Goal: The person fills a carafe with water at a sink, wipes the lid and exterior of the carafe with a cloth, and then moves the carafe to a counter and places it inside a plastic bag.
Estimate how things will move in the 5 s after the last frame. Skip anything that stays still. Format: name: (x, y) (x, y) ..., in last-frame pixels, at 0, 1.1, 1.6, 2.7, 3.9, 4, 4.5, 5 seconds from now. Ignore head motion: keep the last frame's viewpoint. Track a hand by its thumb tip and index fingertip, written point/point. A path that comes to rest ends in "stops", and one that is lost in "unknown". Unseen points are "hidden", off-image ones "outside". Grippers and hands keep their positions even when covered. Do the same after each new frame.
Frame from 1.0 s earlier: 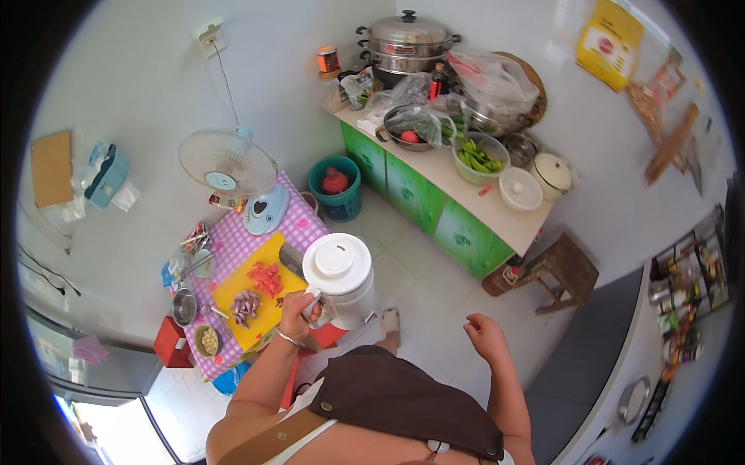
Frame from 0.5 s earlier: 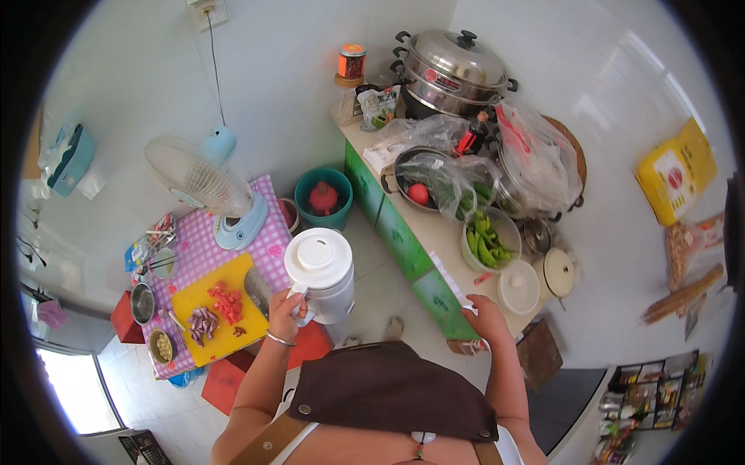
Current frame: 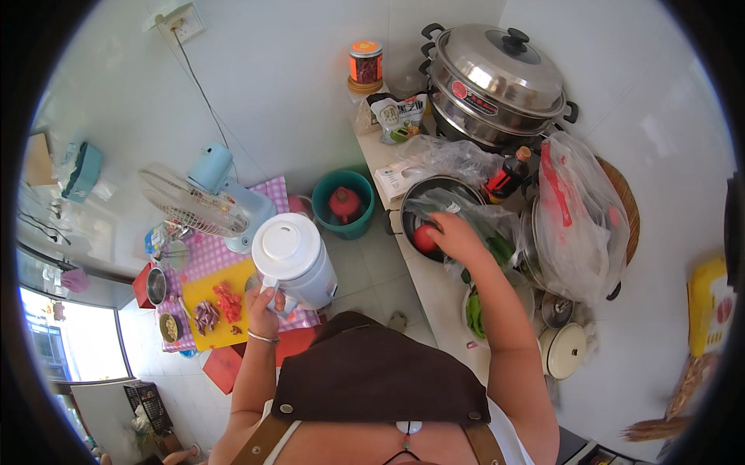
white lidded carafe: (293, 259) (322, 182) (328, 162) (386, 120) (395, 116) stops
clear empty plastic bag: (454, 159) (441, 142) (442, 130) (442, 130) (420, 128) (405, 125) (401, 134) (395, 148)
left hand: (268, 289)/(278, 299) (302, 205)/(304, 218) (306, 184)/(312, 196) (369, 133)/(370, 144) (391, 113)/(399, 111) (373, 107)/(387, 105) (360, 101)/(366, 101) (364, 138)/(360, 142)
right hand: (431, 232)/(435, 220) (406, 173)/(410, 168) (390, 150)/(387, 142) (420, 137)/(416, 124) (451, 86)/(447, 77) (448, 100)/(443, 95) (427, 98)/(428, 105) (424, 103)/(419, 108)

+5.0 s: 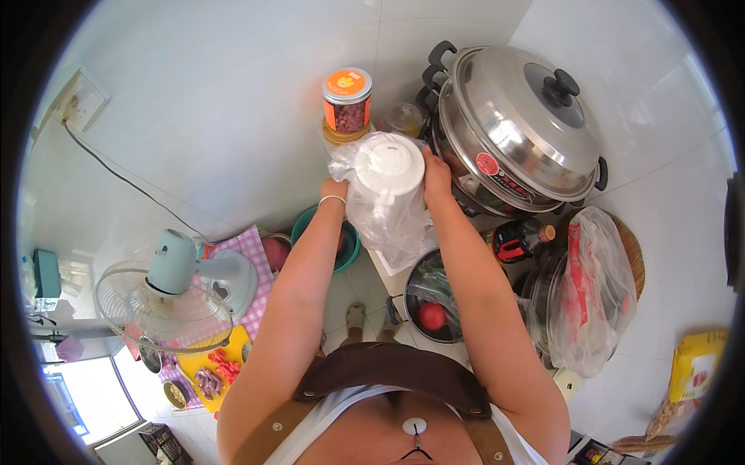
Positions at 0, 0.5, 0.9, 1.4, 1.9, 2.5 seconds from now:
clear empty plastic bag: (388, 200) (394, 198) (393, 202) (397, 194) (403, 186) (403, 186)
left hand: (348, 182)/(343, 185) (346, 167)/(354, 166) (350, 198)/(341, 184) (394, 231)/(368, 203) (371, 236)/(355, 211) (451, 382)/(466, 368)
right hand: (425, 149)/(419, 152) (416, 186)/(415, 179) (429, 196)/(426, 189) (438, 228)/(439, 217) (413, 378)/(410, 370) (424, 463)/(429, 452)

